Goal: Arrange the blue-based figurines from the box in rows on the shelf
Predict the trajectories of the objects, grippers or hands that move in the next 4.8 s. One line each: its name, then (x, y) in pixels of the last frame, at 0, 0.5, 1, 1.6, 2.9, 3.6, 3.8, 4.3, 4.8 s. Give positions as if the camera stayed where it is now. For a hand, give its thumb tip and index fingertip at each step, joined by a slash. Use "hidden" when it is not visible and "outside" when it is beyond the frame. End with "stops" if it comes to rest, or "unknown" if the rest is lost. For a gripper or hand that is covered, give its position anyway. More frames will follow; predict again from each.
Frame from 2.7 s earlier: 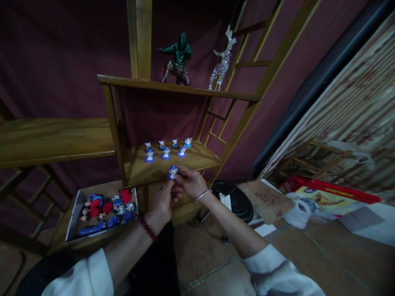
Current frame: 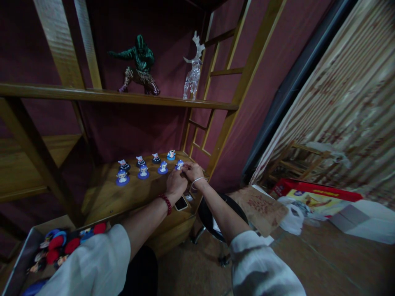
white figurine on blue base: (180, 166) (177, 165) (174, 165) (174, 165) (166, 166) stops
left hand: (183, 175)/(187, 173) (182, 176)/(186, 174) (181, 175)/(183, 174) (179, 174)/(180, 173) (162, 189)/(170, 187) (128, 199)/(136, 188) (122, 199)/(125, 185) (126, 191)/(127, 177) (124, 188)/(127, 177)
right hand: (181, 168)/(180, 166) (179, 168)/(178, 165) (177, 167)/(176, 165) (176, 167)/(176, 165) (166, 172)/(166, 173) (146, 176)/(148, 170) (142, 175)/(146, 169) (140, 174)/(145, 174) (141, 173)/(145, 174)

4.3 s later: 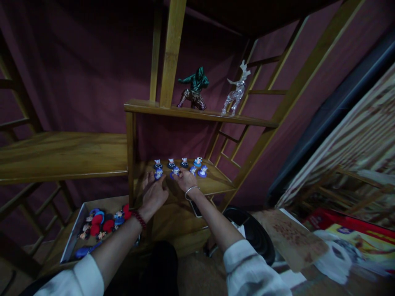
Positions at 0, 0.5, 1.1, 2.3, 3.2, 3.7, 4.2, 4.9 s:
white figurine on blue base: (193, 171) (193, 171) (193, 171) (190, 173) (192, 171) (190, 172) (183, 172) (184, 173)
left hand: (164, 187)/(164, 176) (163, 184)/(163, 176) (159, 183)/(159, 176) (157, 186)/(161, 177) (172, 196)/(178, 192) stops
right hand: (174, 175)/(177, 176) (174, 174)/(177, 176) (170, 175)/(172, 174) (191, 171)/(192, 167) (189, 174)/(194, 166) (189, 172)/(191, 166) (183, 173)/(184, 165) (198, 169)/(202, 162)

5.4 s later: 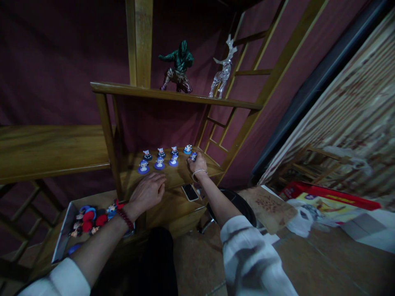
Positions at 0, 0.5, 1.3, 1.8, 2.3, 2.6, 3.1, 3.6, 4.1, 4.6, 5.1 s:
white figurine on blue base: (193, 157) (192, 158) (186, 157) (185, 157) hidden hidden hidden hidden (185, 159) stops
left hand: (164, 184)/(169, 180) (163, 184)/(169, 180) (164, 185)/(169, 181) (164, 185)/(169, 181) (164, 185)/(169, 181) (164, 184)/(169, 181) (163, 184)/(169, 181) (164, 184)/(168, 181) (162, 186)/(163, 188) (157, 183)/(160, 183) (155, 182)/(158, 179)
right hand: (190, 159)/(196, 152) (190, 159)/(194, 155) (184, 159)/(187, 154) (186, 159)/(187, 150) (173, 164)/(178, 150) (173, 162)/(176, 151) (172, 163)/(174, 154) (173, 160)/(173, 151) (163, 163)/(162, 153) (158, 165)/(160, 155) (159, 165)/(159, 158)

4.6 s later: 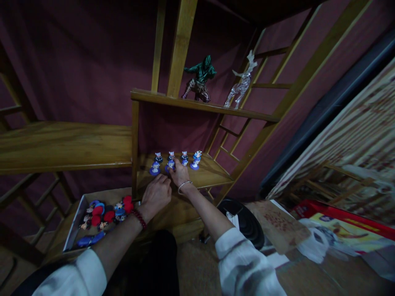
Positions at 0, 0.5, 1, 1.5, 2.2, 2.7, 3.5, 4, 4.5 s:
left hand: (168, 186)/(171, 187) (167, 185)/(169, 182) (166, 187)/(168, 186) (166, 187)/(168, 182) (166, 186)/(168, 184) (166, 187)/(171, 183) (156, 215)/(163, 198) (116, 240)/(129, 221) (98, 263)/(109, 243)
right hand: (170, 168)/(172, 159) (170, 168)/(170, 161) (171, 166)/(171, 156) (156, 168)/(155, 158) (152, 167)/(151, 161) (176, 164)/(173, 159) (155, 211)/(149, 209) (115, 236)/(108, 237) (99, 249)/(92, 247)

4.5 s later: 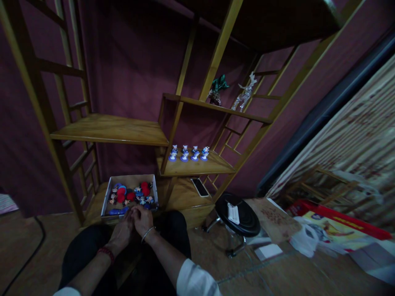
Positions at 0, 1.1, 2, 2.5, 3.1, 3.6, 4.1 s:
left hand: (134, 222)/(138, 212) (131, 212)/(131, 215) (132, 205)/(132, 203) (134, 207)/(137, 204) (135, 205)/(137, 204) (137, 203)/(138, 203) (135, 193)/(136, 194)
right hand: (135, 211)/(129, 210) (145, 207)/(140, 207) (141, 206)/(135, 201) (150, 198)/(147, 196) (148, 199)/(145, 196) (147, 199)/(146, 196) (147, 195)/(146, 193)

